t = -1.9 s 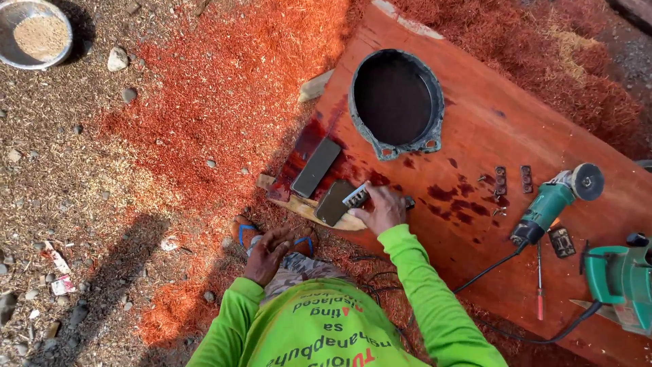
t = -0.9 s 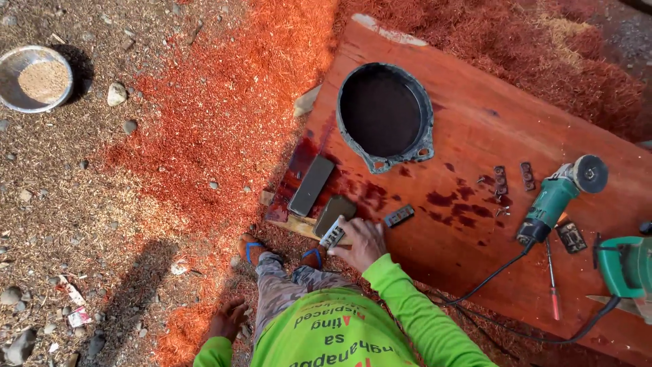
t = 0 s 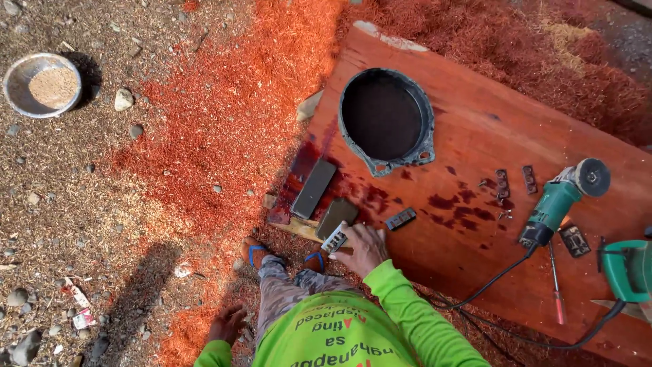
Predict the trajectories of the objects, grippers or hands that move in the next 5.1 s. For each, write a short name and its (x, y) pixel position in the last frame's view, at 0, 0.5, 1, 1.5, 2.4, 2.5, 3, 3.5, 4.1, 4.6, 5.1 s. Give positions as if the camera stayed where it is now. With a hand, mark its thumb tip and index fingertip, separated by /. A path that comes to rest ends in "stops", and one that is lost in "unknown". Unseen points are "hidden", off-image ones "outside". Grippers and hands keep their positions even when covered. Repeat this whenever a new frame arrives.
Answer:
metal planer blade in slotted holder: (336, 239) (340, 236) (354, 216) (359, 222) (350, 227) (345, 238) (343, 241) (345, 235) (343, 234) (343, 235) (371, 215)
right hand: (338, 252)/(348, 221) (339, 244)/(352, 215) (347, 238)/(360, 211) (351, 238)/(363, 210) (348, 243)/(360, 212) (345, 252)/(354, 222) (345, 251)/(355, 220) (346, 244)/(359, 214) (342, 247)/(353, 217) (344, 244)/(356, 214) (364, 226)/(383, 201)

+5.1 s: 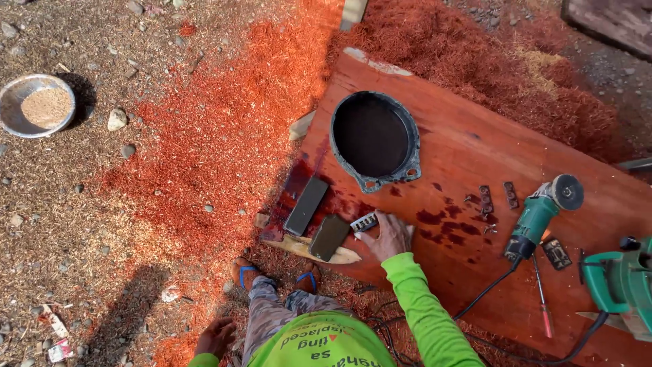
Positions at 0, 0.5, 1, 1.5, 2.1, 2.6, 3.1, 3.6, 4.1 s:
metal planer blade in slotted holder: (365, 222) (372, 156) (384, 150) (333, 250) (336, 247) (346, 225) (352, 230) (344, 239) (336, 243)
right hand: (357, 233)/(376, 209) (371, 167)/(382, 141) (378, 170)/(394, 139) (331, 265)/(342, 233) (334, 260)/(348, 229) (338, 248)/(353, 221) (342, 249)/(356, 221) (338, 254)/(352, 225) (336, 258)/(348, 228)

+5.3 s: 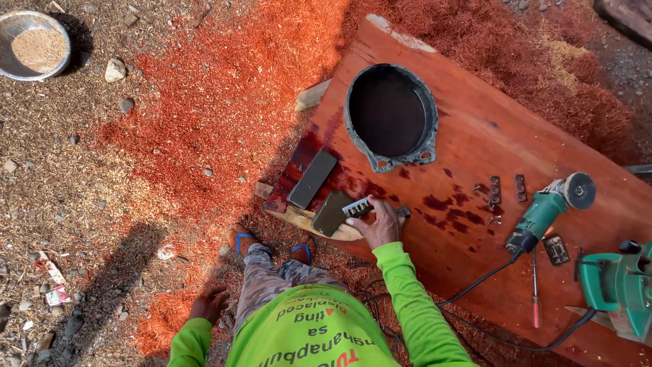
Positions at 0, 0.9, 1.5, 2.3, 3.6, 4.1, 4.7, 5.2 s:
metal planer blade in slotted holder: (358, 207) (334, 230) (348, 218) (368, 211) (353, 222) (341, 222) (365, 213) (353, 220)
left hand: (227, 293)/(228, 289) (225, 291)/(227, 287) (226, 291)/(228, 287) (283, 252)/(281, 235) (302, 240)/(303, 227) (238, 271)/(240, 266) (224, 271)/(228, 267) (225, 273)/(229, 269)
right hand: (346, 227)/(365, 203) (332, 242)/(345, 212) (341, 237)/(354, 209) (371, 220)/(378, 210) (339, 234)/(366, 212) (334, 230)/(358, 215) (350, 221)/(374, 214) (344, 224)/(368, 216)

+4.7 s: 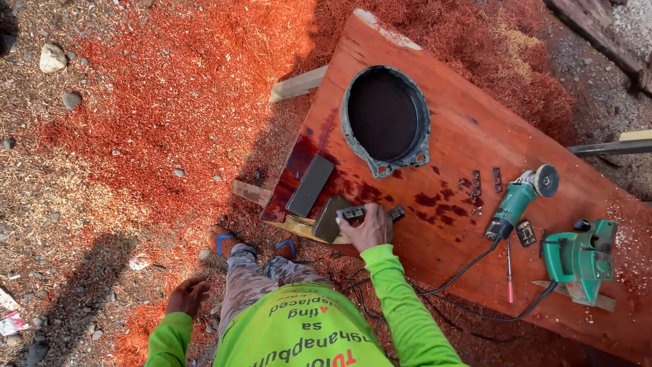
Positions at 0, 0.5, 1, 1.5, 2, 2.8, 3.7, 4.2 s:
metal planer blade in slotted holder: (351, 213) (340, 221) (337, 227) (328, 226) (347, 213) (322, 228) (320, 233) (348, 209)
left hand: (204, 282)/(208, 277) (206, 284)/(209, 278) (201, 284)/(205, 279) (201, 286)/(204, 283) (198, 283)/(203, 280) (198, 284)/(201, 281) (194, 286)/(199, 287) (189, 279)/(197, 285)
right hand: (337, 223)/(360, 214) (331, 225)/(355, 216) (327, 232)/(350, 221) (324, 228)/(346, 218) (330, 223)/(355, 216) (320, 234)/(342, 226) (318, 235)/(341, 228) (335, 220)/(358, 215)

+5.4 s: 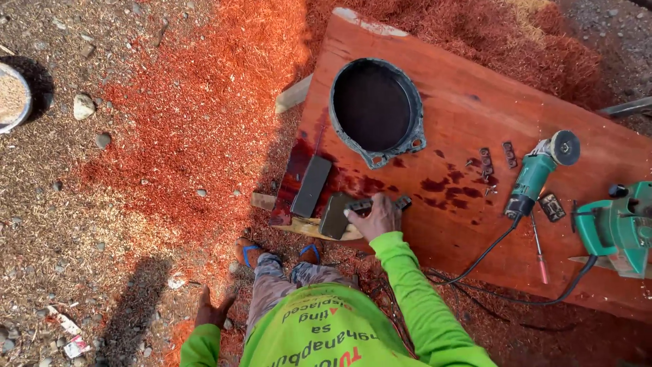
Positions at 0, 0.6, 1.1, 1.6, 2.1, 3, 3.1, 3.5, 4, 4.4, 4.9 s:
metal planer blade in slotted holder: (359, 206) (353, 209) (342, 226) (332, 228) (353, 203) (382, 214) (391, 238) (396, 260) (389, 261) stops
left hand: (236, 296)/(205, 287) (247, 312)/(202, 288) (230, 297)/(225, 293) (233, 300)/(229, 296) (228, 297)/(229, 294) (256, 256)/(256, 239) (282, 248)/(288, 229) (374, 256)/(392, 243) (376, 261)/(389, 250) (374, 261)/(387, 251) (374, 261)/(386, 254)
right hand: (345, 218)/(368, 211) (340, 221)/(364, 215) (332, 229)/(356, 219) (328, 231)/(351, 221) (339, 218)/(362, 208) (398, 216)/(374, 211) (418, 233)/(371, 236) (418, 242)/(380, 257) (410, 242)/(374, 262) (407, 243)/(374, 264) (408, 249)/(361, 243)

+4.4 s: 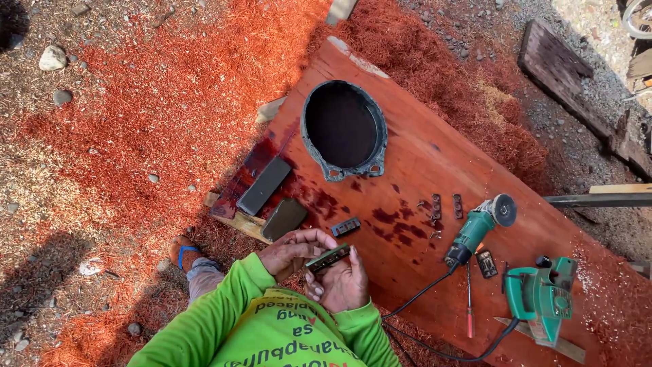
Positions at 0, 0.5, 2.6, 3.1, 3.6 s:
metal planer blade in slotted holder: (328, 258) (327, 259) (404, 337) (412, 359) outside
dark metal planer blade in holder: (345, 227) (345, 227) (345, 227) (345, 227) (341, 186)
right hand: (353, 247)/(316, 259) (351, 246)/(309, 234) (417, 365)/(394, 320) outside/(400, 341) outside

